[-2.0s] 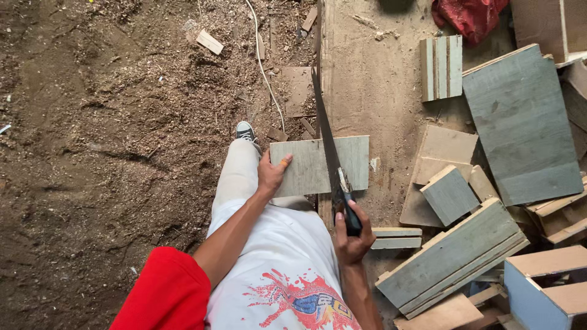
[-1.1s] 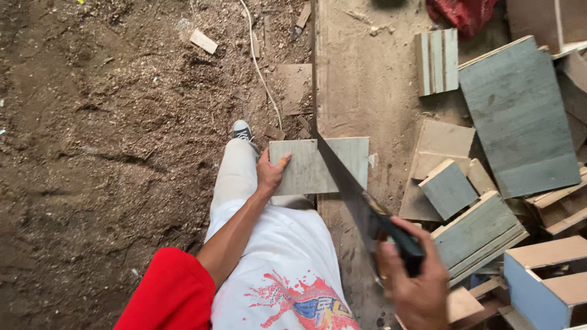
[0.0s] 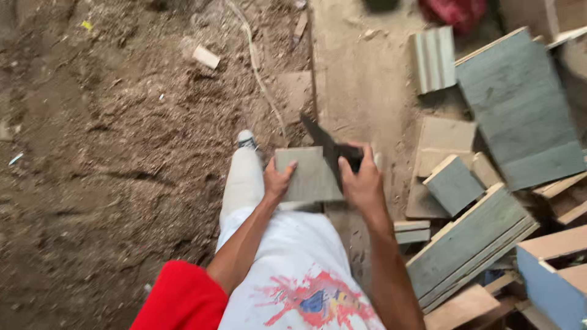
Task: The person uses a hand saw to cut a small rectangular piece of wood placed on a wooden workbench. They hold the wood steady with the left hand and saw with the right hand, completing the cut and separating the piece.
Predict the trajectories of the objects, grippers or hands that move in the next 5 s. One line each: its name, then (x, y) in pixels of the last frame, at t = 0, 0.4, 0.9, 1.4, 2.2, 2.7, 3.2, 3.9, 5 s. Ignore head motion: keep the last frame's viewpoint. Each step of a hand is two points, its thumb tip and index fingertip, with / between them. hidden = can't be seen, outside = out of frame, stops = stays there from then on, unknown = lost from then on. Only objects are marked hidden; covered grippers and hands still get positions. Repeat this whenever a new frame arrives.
hand saw with black handle: (332, 152) (330, 151) (353, 174) (339, 154) (355, 163) (363, 167) (349, 157) (339, 151) (339, 150)
small rectangular board, grey on one side and tan on the other: (323, 173) (325, 169) (329, 169) (325, 169) (328, 163) (331, 162) stops
left hand: (297, 163)/(287, 156) (295, 160)/(286, 156) (297, 159)/(284, 155) (297, 158)/(288, 154) (300, 152)/(289, 146) stops
right hand: (343, 163)/(352, 149) (334, 173)/(344, 155) (362, 195)/(376, 178) (349, 163)/(359, 150) (372, 163)/(377, 155) (381, 171)/(387, 161) (368, 165)/(374, 156) (348, 155)/(361, 144) (349, 169)/(360, 157)

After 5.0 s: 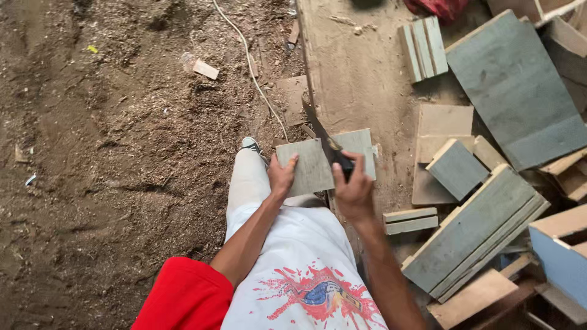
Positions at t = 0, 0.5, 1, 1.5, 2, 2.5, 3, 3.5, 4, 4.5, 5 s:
hand saw with black handle: (328, 147) (330, 151) (322, 120) (326, 154) (323, 148) (318, 139) (335, 166) (331, 144) (334, 150) (340, 184) (362, 183)
small rectangular board, grey on one side and tan on the other: (326, 163) (326, 166) (324, 139) (320, 135) (318, 141) (315, 132) (316, 138) (326, 144) (329, 128) (326, 130) (338, 126)
left hand: (296, 156)/(283, 154) (296, 157)/(284, 156) (291, 128)/(281, 131) (288, 125)/(280, 127) (285, 128)/(274, 132) (283, 126)/(273, 134) (286, 128)/(272, 130) (284, 125)/(282, 135) (280, 111)/(283, 123) (279, 131)/(280, 127) (298, 145)/(283, 133)
right hand: (340, 164)/(349, 153) (336, 197)/(339, 202) (328, 176)/(332, 186) (341, 228)/(345, 237) (330, 214)/(333, 222) (325, 197)/(330, 206) (350, 223)/(356, 236) (337, 202)/(344, 214) (342, 227)/(346, 233) (341, 231)/(351, 242) (364, 234)/(371, 239)

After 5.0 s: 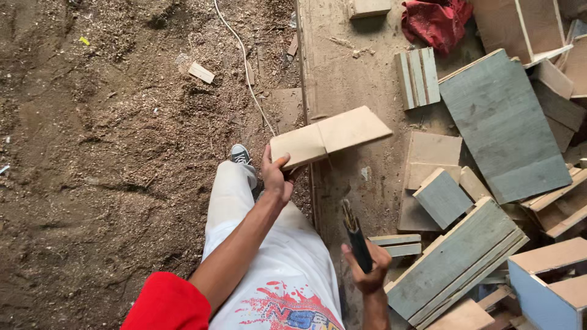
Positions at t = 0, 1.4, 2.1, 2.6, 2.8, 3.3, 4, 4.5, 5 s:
hand saw with black handle: (346, 197) (379, 161) (371, 161) (317, 165) (312, 168) (325, 191) (321, 194) (316, 184) (323, 179)
small rectangular board, grey on one side and tan on the other: (326, 138) (315, 149) (300, 149) (304, 167) (300, 167) (300, 168) (302, 164) (308, 158) (307, 161)
left hand: (285, 154)/(271, 141) (303, 200)/(289, 194) (264, 148)/(250, 146) (275, 163)/(272, 161) (273, 166)/(266, 163) (272, 162)/(262, 160) (273, 147)/(263, 148) (292, 140)/(268, 137) (290, 141)/(268, 141)
right hand: (346, 248)/(352, 254) (373, 238)/(371, 243) (366, 234)/(365, 240) (324, 213)/(326, 228) (317, 211)/(318, 225) (337, 240)/(355, 226) (329, 252)/(335, 254) (314, 247)/(321, 260) (330, 229)/(334, 239)

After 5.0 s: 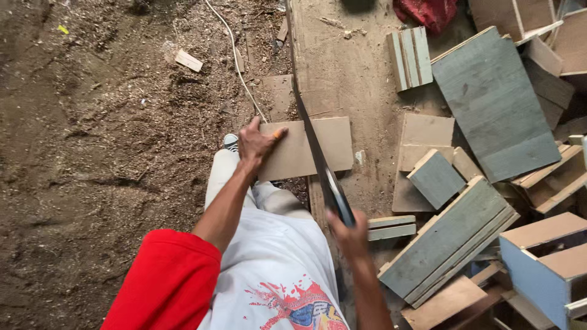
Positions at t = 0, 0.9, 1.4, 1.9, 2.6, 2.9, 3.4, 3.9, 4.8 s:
hand saw with black handle: (321, 165) (320, 156) (325, 182) (318, 163) (311, 141) (347, 181) (315, 150) (342, 180) (332, 161)
small rectangular board, grey on one side and tan on the other: (304, 148) (309, 169) (304, 169) (303, 167) (306, 168) (305, 171) (304, 173) (305, 168) (307, 164)
left hand: (286, 128)/(264, 129) (290, 147)/(264, 142) stops
right hand: (329, 214)/(333, 224) (317, 202)/(323, 210) (331, 230)/(332, 230) (329, 187)/(342, 173) (324, 148)/(336, 138) (368, 186)/(380, 175) (322, 151)/(335, 140) (362, 188)/(375, 178) (347, 170)/(358, 161)

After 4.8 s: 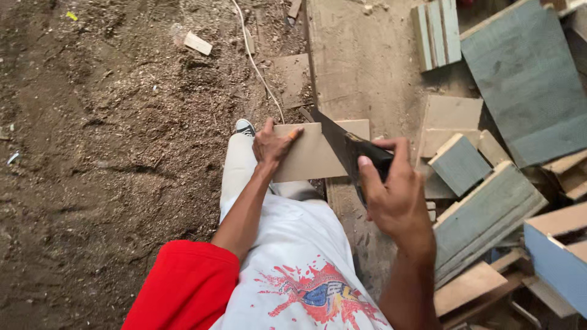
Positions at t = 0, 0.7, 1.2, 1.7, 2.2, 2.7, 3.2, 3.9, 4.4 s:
hand saw with black handle: (349, 151) (344, 143) (351, 140) (337, 134) (349, 140) (331, 134) (337, 134) stops
right hand: (364, 161)/(376, 151) (362, 147)/(375, 139) (374, 137)/(385, 130) (346, 123)/(360, 115) (371, 132)/(382, 127) (342, 126)/(355, 117) (348, 126)/(364, 117) (350, 129)/(367, 121) (356, 128)/(370, 123)

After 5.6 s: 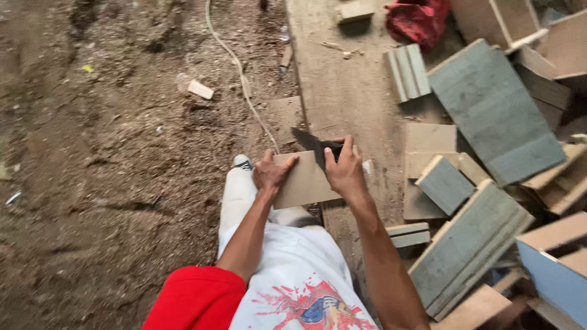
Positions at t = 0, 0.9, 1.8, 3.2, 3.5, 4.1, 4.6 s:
hand saw with black handle: (318, 148) (342, 161) (328, 152) (326, 152) (351, 161) (339, 157) (340, 156)
right hand: (327, 146)/(341, 139) (358, 156)/(368, 151) (334, 147)/(346, 143) (337, 141)/(350, 134) (367, 153)/(377, 150) (352, 143)/(363, 140) (356, 144)/(364, 142)

